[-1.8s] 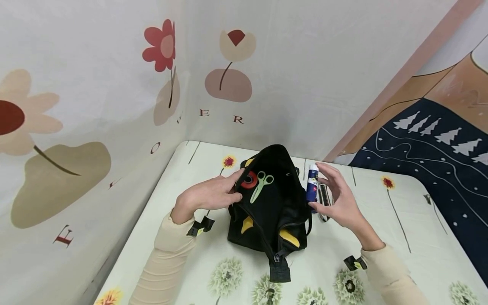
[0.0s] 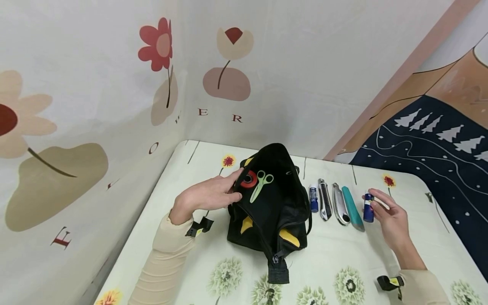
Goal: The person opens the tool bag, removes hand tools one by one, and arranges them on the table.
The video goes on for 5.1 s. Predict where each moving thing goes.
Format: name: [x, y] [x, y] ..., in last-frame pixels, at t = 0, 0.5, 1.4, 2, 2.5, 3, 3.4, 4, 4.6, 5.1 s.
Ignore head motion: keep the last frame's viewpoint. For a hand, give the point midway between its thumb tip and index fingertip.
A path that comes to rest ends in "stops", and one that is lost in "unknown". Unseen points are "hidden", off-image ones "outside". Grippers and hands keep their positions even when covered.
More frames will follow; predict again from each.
right hand: [364, 194] [362, 199] [357, 201] [364, 193] [354, 178] [319, 171] [289, 167] [255, 169] [253, 178] [253, 180]

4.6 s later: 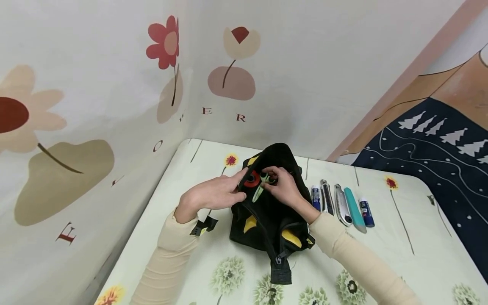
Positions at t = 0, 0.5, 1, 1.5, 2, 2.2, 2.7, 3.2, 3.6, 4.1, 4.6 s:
light green scissors: [262, 184] [262, 185] [261, 187] [261, 193] [264, 199] [266, 199] [268, 200] [269, 199] [268, 194] [269, 190] [283, 180]
right hand: [256, 178] [255, 179] [256, 180] [257, 182] [255, 189] [255, 190] [256, 189] [256, 188] [254, 183] [257, 177] [274, 165]

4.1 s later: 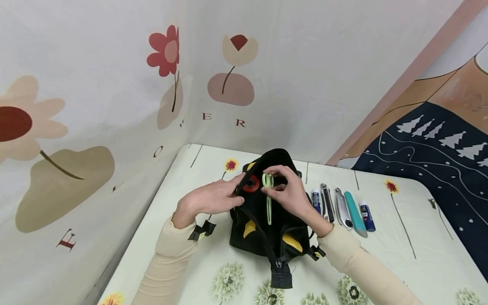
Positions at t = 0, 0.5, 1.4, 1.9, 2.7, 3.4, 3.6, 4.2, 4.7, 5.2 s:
light green scissors: [268, 194] [282, 184] [330, 183] [371, 193] [384, 213] [379, 218] stops
right hand: [257, 182] [273, 169] [331, 167] [367, 181] [373, 204] [369, 210] [368, 211] [375, 197] [349, 172] [311, 157]

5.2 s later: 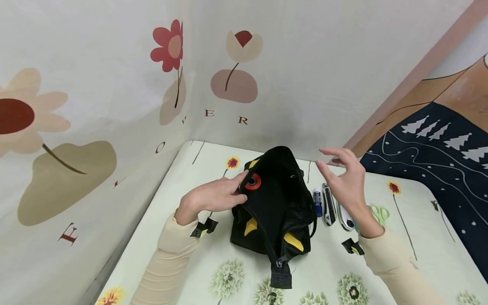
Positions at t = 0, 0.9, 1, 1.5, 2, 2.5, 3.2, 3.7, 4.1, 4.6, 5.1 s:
red tape roll: [253, 181] [253, 181] [253, 181] [253, 181] [252, 182] [251, 183] [256, 188] [259, 192] [260, 193] [263, 190] [269, 189]
right hand: [314, 156] [261, 170] [259, 173] [254, 183] [252, 190] [252, 189] [248, 188] [249, 191] [249, 191] [252, 187] [256, 189]

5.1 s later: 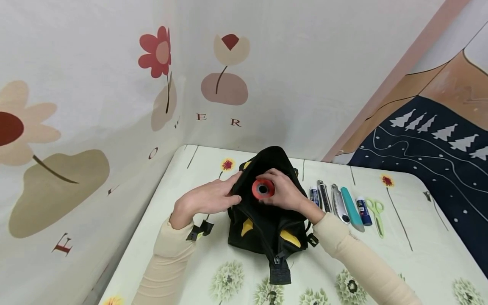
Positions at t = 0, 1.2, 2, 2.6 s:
red tape roll: [263, 189] [313, 176] [377, 190] [394, 204]
right hand: [251, 189] [302, 175] [368, 188] [387, 200]

